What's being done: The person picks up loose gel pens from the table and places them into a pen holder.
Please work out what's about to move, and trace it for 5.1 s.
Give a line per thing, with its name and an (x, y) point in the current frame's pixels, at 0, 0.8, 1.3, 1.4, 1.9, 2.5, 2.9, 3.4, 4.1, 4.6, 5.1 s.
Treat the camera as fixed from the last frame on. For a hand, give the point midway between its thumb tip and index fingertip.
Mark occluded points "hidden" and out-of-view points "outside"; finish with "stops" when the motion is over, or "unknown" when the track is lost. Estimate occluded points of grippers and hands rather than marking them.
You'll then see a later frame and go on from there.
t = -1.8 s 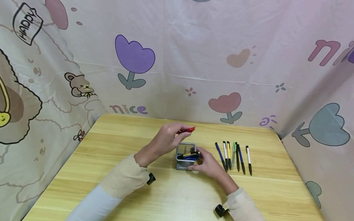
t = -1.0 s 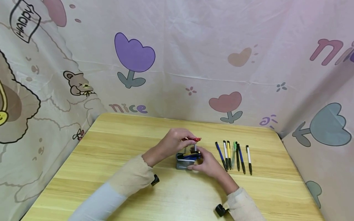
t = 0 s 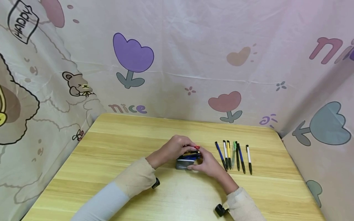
left hand: (193, 150) (191, 151) (191, 150) (191, 149) (184, 144) (176, 154) (178, 157) stops
right hand: (185, 158) (185, 159) (185, 159) (185, 159) (185, 160) (185, 160) (185, 160) (185, 161) (205, 158) (243, 146) (252, 153)

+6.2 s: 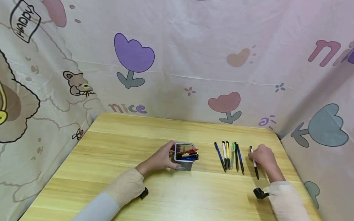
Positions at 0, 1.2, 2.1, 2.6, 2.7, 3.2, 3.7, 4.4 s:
white pen with black grip: (254, 162) (225, 141) (198, 139) (193, 145) (192, 146) (190, 149) stops
right hand: (251, 160) (224, 135) (198, 136) (194, 144) (192, 145) (191, 148) (192, 148) (214, 142)

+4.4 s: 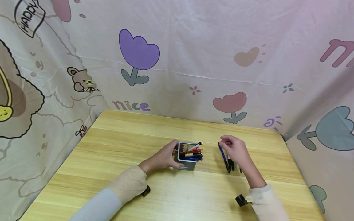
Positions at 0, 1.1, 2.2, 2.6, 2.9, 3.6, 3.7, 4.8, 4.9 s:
blue pen with black grip: hidden (245, 161) (249, 160) (241, 154) (235, 149) (221, 141) (219, 141) (209, 139) (208, 139)
right hand: (218, 142) (243, 148) (245, 152) (239, 141) (235, 138) (224, 133) (223, 133) (213, 132) (212, 133)

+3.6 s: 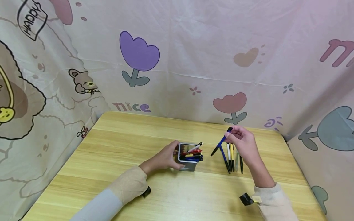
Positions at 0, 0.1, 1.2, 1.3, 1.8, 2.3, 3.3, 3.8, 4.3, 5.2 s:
blue pen with black grip: (221, 142) (220, 141) (209, 139) (208, 140) (202, 143) (198, 145) (194, 149) stops
right hand: (224, 134) (223, 133) (213, 133) (212, 133) (207, 137) (202, 141) (196, 149) (199, 150) (214, 143) (240, 147)

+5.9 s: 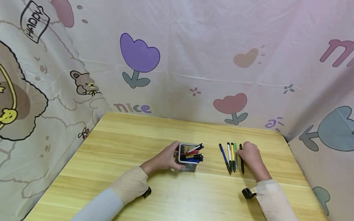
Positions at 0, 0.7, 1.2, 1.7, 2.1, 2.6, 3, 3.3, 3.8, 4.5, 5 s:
black gel pen: (242, 160) (243, 157) (233, 148) (223, 141) (218, 139) (213, 140) (208, 143) (206, 144) (202, 148) (196, 152) (196, 153)
right hand: (240, 152) (241, 146) (234, 137) (225, 133) (222, 131) (218, 133) (213, 137) (211, 140) (206, 146) (199, 153) (198, 153)

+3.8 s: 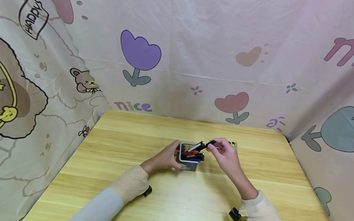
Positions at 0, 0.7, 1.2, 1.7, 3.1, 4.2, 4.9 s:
black gel pen: (203, 147) (197, 151) stops
translucent green pen: (236, 145) (236, 145) (236, 145) (236, 145) hidden (240, 158) (243, 157)
right hand: (207, 146) (200, 152) (199, 153) (198, 153) (228, 143) (236, 150) (237, 150)

